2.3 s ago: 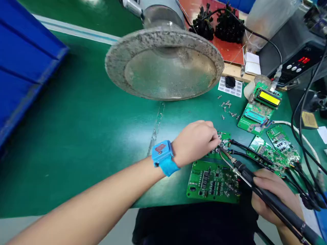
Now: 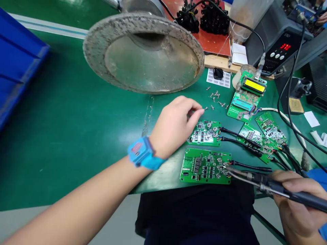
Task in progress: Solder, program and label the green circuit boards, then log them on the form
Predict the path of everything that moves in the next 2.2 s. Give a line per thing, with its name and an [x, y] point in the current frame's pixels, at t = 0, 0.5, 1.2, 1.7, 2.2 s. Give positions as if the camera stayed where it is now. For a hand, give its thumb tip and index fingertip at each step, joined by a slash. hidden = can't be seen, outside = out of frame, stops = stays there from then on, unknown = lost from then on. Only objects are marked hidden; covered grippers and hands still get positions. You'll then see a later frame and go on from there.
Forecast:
black soldering iron: [284, 191] [274, 205] [266, 211] stops
left hand: [203, 114]/[203, 115] [221, 165]/[218, 168] [217, 163]/[215, 171] stops
right hand: [290, 203]/[285, 196] [276, 210]/[274, 207] [264, 214]/[261, 213] [265, 215]/[261, 212] [266, 213]/[261, 212]

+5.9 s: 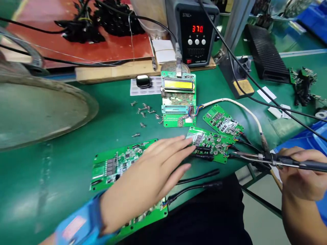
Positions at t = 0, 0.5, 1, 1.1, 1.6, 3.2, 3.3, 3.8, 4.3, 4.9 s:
black soldering iron: [289, 162] [279, 168] [264, 173] [262, 172] [259, 171] [257, 170] [257, 170] [257, 170] [270, 169] [287, 159]
green circuit board with black leads: [208, 144] [208, 151] [205, 150] stops
left hand: [185, 171]/[195, 151] [201, 150]/[199, 152] [215, 149]/[213, 155] [213, 149]/[212, 155] [213, 148]/[211, 156] [212, 148]/[210, 158] [212, 148]/[210, 157] [212, 148]/[210, 158] [206, 143]/[204, 153] [149, 114]/[145, 116]
right hand: [298, 167]/[295, 160] [282, 172]/[282, 167] [267, 179]/[262, 175] [265, 180]/[260, 176] [261, 179]/[256, 175] [262, 175]/[254, 173] [261, 174]/[254, 172] [261, 174]/[253, 172] [279, 176]/[274, 171] [295, 165]/[296, 157]

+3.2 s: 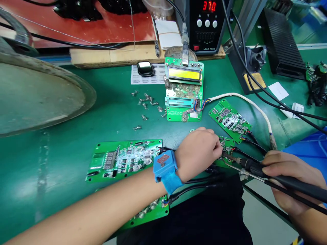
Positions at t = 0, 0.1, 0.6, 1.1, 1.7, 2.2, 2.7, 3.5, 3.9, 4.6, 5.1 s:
black soldering iron: [268, 174] [268, 173] [268, 173] [283, 174] [303, 164] [307, 155] [292, 149] [281, 138] stops
left hand: [217, 146]/[215, 155] [218, 145]/[215, 155] [218, 145]/[214, 155] [212, 140]/[209, 151] [152, 105]/[147, 107] [219, 116]/[216, 117] [239, 122]/[234, 126] [234, 119]/[229, 126] stops
right hand: [273, 179]/[265, 177] [272, 178]/[265, 176] [272, 178]/[264, 176] [294, 183]/[289, 177] [313, 172]/[316, 164] [313, 161]/[317, 153] [287, 153]/[290, 148] [277, 143]/[277, 138] stops

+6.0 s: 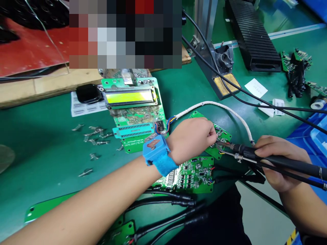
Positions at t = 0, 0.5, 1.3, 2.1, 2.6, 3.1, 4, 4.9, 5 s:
black soldering iron: [262, 156] [262, 156] [262, 158] [288, 148] [301, 117] [298, 73] [253, 55] stops
green circuit board with black leads: [120, 235] [120, 235] [120, 235] [120, 235] [120, 235] [120, 235] [120, 235] outside outside
green circuit board with black leads: [51, 206] [51, 206] [51, 206] [51, 206] [51, 206] [51, 206] [51, 206] [104, 206] [103, 210]
green circuit board with black leads: [186, 175] [186, 175] [186, 175] [186, 175] [186, 175] [186, 175] [186, 175] [202, 162] [200, 164]
left hand: [211, 135]/[208, 142] [212, 134]/[208, 142] [212, 136]/[208, 144] [198, 129]/[193, 136] unknown
right hand: [260, 161]/[257, 157] [260, 162]/[257, 157] [260, 163]/[256, 161] [290, 154]/[292, 148] [315, 123]/[316, 115] [298, 62]/[298, 67] [245, 85]/[241, 84] [235, 171]/[229, 159] [233, 173]/[228, 160]

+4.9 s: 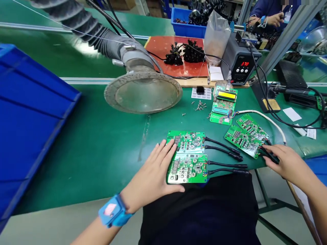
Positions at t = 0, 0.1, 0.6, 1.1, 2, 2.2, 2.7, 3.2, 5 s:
programming probe with white cable: [285, 144] [285, 144] [291, 148] [302, 137] [198, 133] [196, 133] [193, 134] [190, 135] [196, 133]
green circuit board with black leads: [188, 169] [190, 169] [195, 168] [188, 168] stops
left hand: [184, 190]/[178, 145] [189, 188]/[180, 146] [196, 185]/[182, 146] [196, 189]/[182, 148] [191, 184]/[186, 162] [191, 184]/[186, 163] stops
right hand: [264, 158]/[261, 148] [263, 158]/[260, 149] [283, 150]/[292, 147] [295, 147]/[301, 145] [198, 139]/[198, 131] [196, 138]/[195, 133] [195, 139]/[193, 136] [193, 140]/[191, 136] [192, 136]/[190, 134]

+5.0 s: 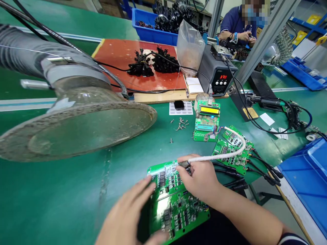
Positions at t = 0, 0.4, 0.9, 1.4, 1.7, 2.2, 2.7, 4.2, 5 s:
programming probe with white cable: [184, 164] [184, 164] [183, 164] [184, 164] [184, 164] [184, 164] [189, 164] [188, 163] [203, 206]
right hand: [179, 166]/[175, 163] [178, 167]/[175, 164] [177, 167]/[176, 163] [177, 167]/[176, 163] [179, 166]/[175, 162] [180, 166]/[178, 164] [181, 167]/[181, 165] [180, 166]/[180, 163] [196, 210]/[191, 203]

